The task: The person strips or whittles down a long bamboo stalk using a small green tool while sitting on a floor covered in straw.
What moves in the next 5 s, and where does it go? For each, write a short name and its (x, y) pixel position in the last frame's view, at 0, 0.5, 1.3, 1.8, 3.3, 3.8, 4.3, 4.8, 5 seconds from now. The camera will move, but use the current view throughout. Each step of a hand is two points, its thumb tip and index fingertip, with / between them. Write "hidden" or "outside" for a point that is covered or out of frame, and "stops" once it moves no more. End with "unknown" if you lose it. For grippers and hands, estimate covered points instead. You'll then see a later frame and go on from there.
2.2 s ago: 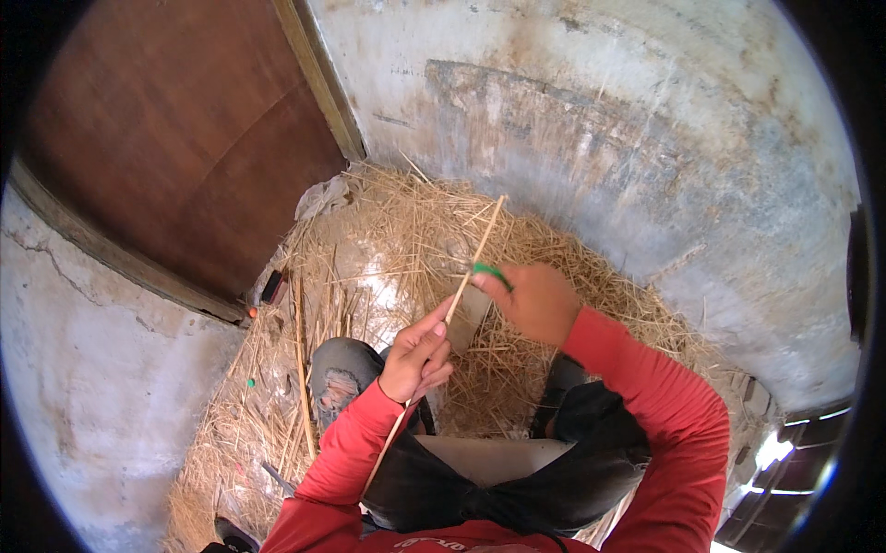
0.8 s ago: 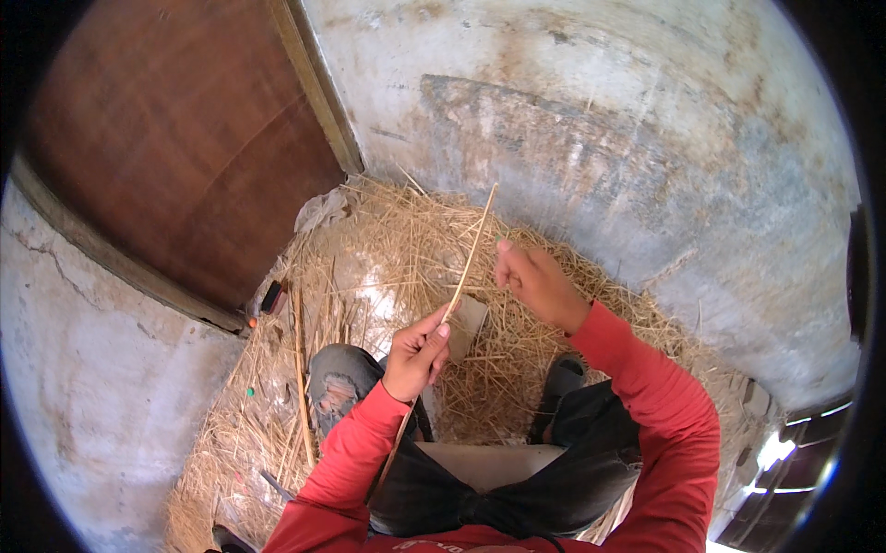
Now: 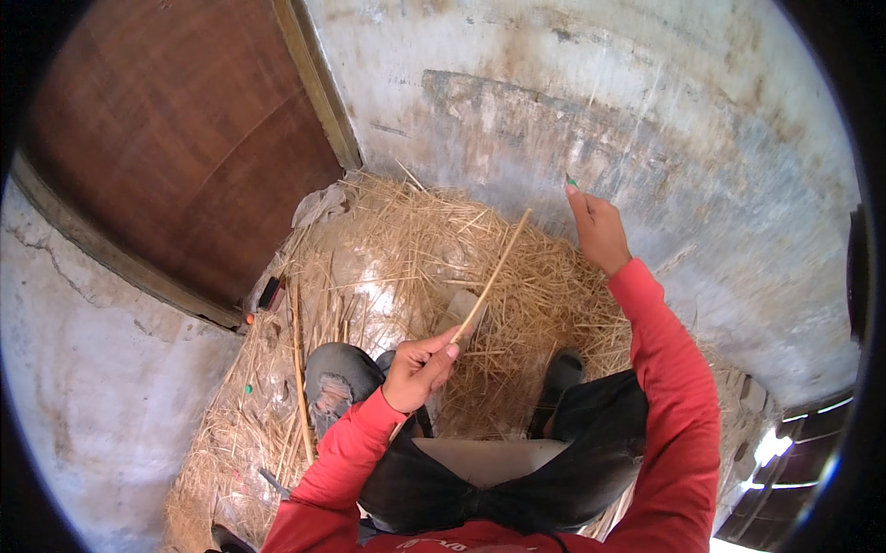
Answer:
thin bamboo strip: (454, 340) (450, 335) (446, 321) (446, 328) (445, 322) (451, 322) (457, 331) (449, 321) (451, 319)
green utility knife: (573, 184) (529, 235) (478, 306) (493, 276) (472, 320) (565, 198) (545, 216) (487, 290) (511, 241)
left hand: (454, 347)/(467, 326) (451, 341)/(461, 319) (441, 323)/(460, 304) (444, 330)/(458, 306) (440, 333)/(455, 307) (445, 336)/(463, 310) (448, 337)/(471, 319) (442, 331)/(462, 313) (443, 331)/(461, 312)
right hand: (564, 191)/(570, 214) (516, 242)/(530, 259) (473, 307)/(483, 307) (478, 290)/(486, 289) (469, 320)/(489, 320) (565, 207)/(560, 222) (531, 223)/(543, 236) (485, 286)/(498, 290) (493, 259)/(503, 263)

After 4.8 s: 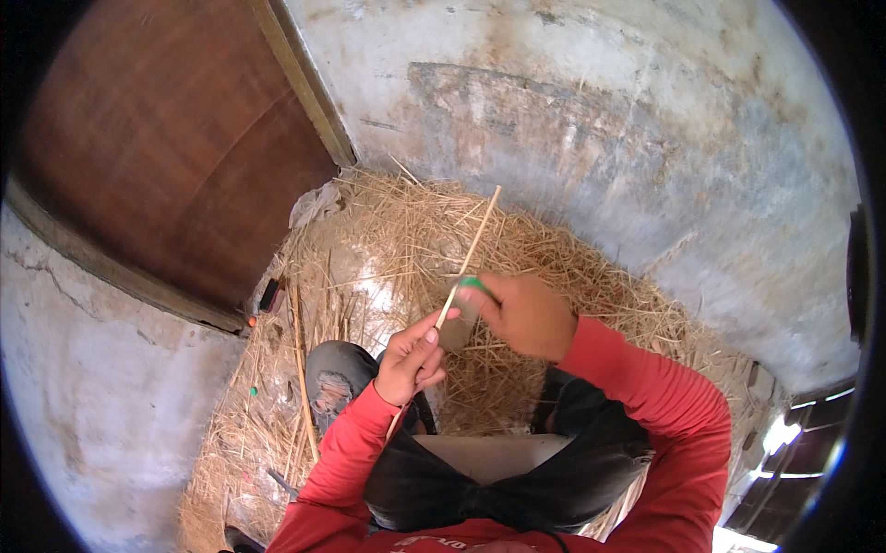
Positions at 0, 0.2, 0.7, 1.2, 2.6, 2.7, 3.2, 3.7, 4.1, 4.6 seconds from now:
thin bamboo strip: (442, 319) (444, 317) (437, 311) (438, 308) (450, 301) (449, 294) (457, 301) (452, 291) (443, 292) (459, 304)
green utility knife: (478, 286) (501, 235) (455, 318) (478, 274) (477, 261) (457, 316) (484, 271) (493, 250) (460, 305) (558, 205)
left hand: (434, 331)/(455, 311) (434, 330)/(454, 309) (418, 324)/(446, 301) (417, 322)/(447, 304) (439, 331)/(452, 306) (435, 329)/(449, 303) (451, 332)/(457, 302) (437, 321)/(456, 307) (432, 321)/(445, 304) (442, 342)/(459, 325)
right hand: (474, 283)/(490, 286) (482, 254)/(495, 257) (450, 320)/(465, 314) (454, 297)/(464, 285) (469, 281)/(484, 293) (451, 324)/(457, 329) (460, 292)/(479, 295) (479, 263)/(487, 267) (453, 320)/(473, 311) (549, 210)/(551, 220)

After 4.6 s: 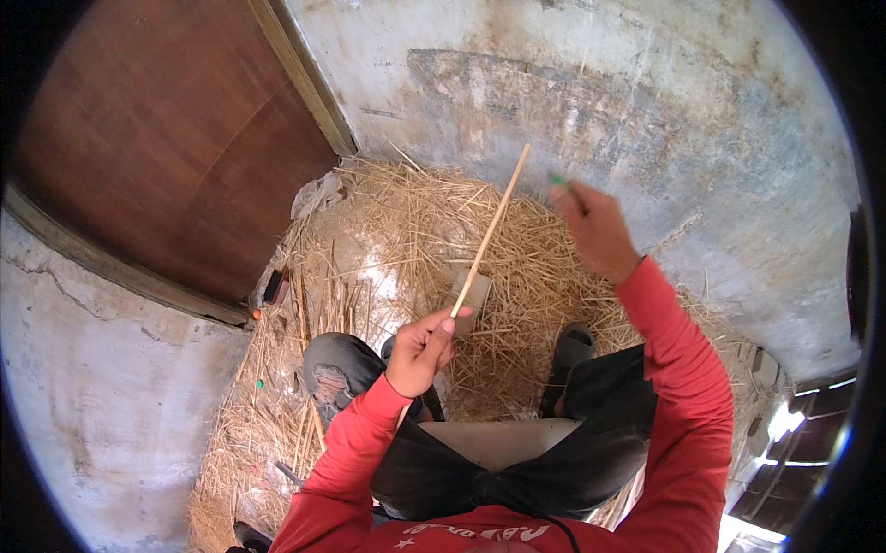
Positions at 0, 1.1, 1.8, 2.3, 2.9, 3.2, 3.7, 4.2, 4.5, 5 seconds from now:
thin bamboo strip: (467, 286) (461, 281) (456, 284) (457, 290) (471, 319) (444, 286) (452, 310) (454, 285) (446, 293) (442, 290)
green utility knife: (565, 187) (493, 276) (500, 270) (550, 193) (540, 202) (534, 208) (506, 248) (477, 288) (470, 280) (477, 278)
left hand: (451, 325)/(467, 308) (446, 320)/(455, 286) (439, 323)/(451, 290) (442, 334)/(451, 300) (455, 361)/(466, 334) (440, 327)/(443, 297) (451, 339)/(453, 309) (447, 332)/(449, 299) (444, 325)/(446, 292) (434, 336)/(440, 303)
right hand: (556, 192)/(558, 202) (483, 288)/(500, 290) (489, 279)/(506, 286) (546, 198)/(553, 216) (559, 171)/(567, 186) (526, 218)/(539, 236) (495, 247)/(503, 241) (468, 300)/(492, 298) (463, 295)/(492, 286) (608, 157)/(608, 176)

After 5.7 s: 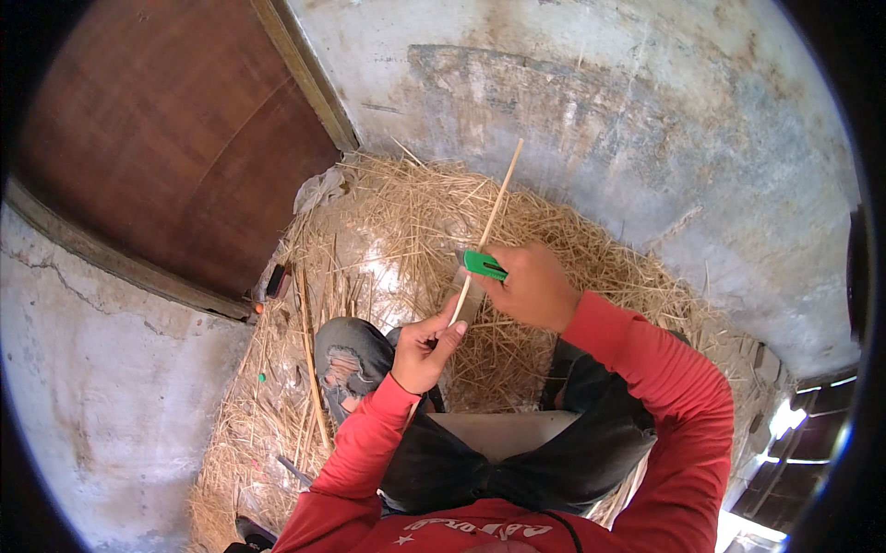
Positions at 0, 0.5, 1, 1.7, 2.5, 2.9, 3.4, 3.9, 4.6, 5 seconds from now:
thin bamboo strip: (467, 285) (453, 283) (444, 293) (468, 329) (519, 447) (521, 442) (478, 473) (486, 469) (540, 442) (523, 445)
green utility knife: (485, 264) (519, 235) (473, 268) (622, 313) (580, 424) (554, 435) (560, 424) (626, 411) (588, 423) (550, 440)
left hand: (463, 330)/(461, 297) (448, 329)/(446, 297) (444, 333)/(450, 303) (449, 395)/(460, 354) (503, 465)/(509, 455) (508, 454)/(510, 448) (462, 489)/(464, 484) (467, 483)/(474, 479) (506, 467)/(513, 449) (502, 463)/(511, 447)
right hand: (477, 282)/(482, 265) (502, 241)/(522, 251) (466, 280)/(494, 271) (579, 311)/(581, 301) (566, 435)/(571, 431) (545, 444)/(558, 446) (551, 429)/(561, 438) (615, 414)/(613, 411) (572, 424)/(577, 426) (542, 447)/(555, 448)

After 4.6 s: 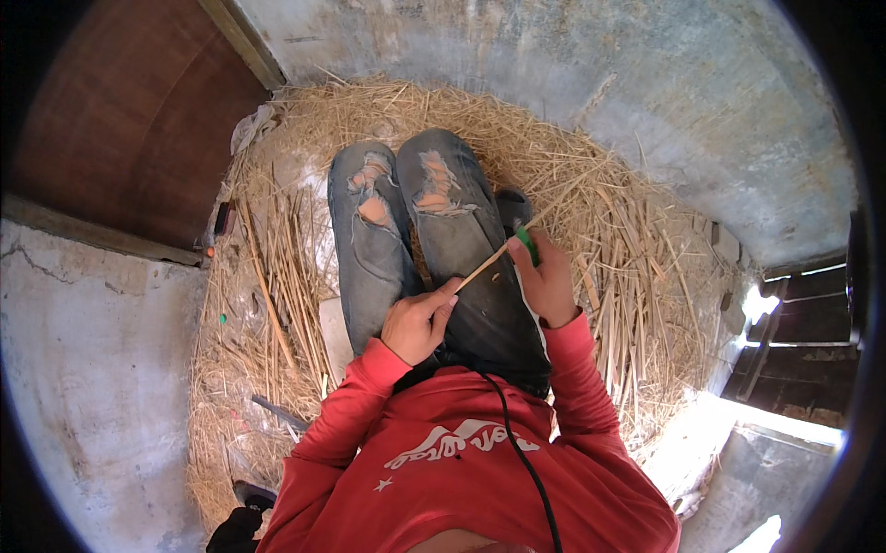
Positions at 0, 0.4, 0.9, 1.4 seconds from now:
thin bamboo strip: (482, 268) (466, 278) (459, 292) (418, 318)
green utility knife: (527, 243) (494, 270) (499, 261) (570, 215)
left hand: (452, 301)/(456, 281) (449, 302)/(455, 282) (436, 326)/(444, 304) (396, 354)/(401, 336)
right hand: (511, 243)/(519, 252) (486, 276)/(504, 283) (491, 267)/(504, 276) (564, 220)/(561, 222)

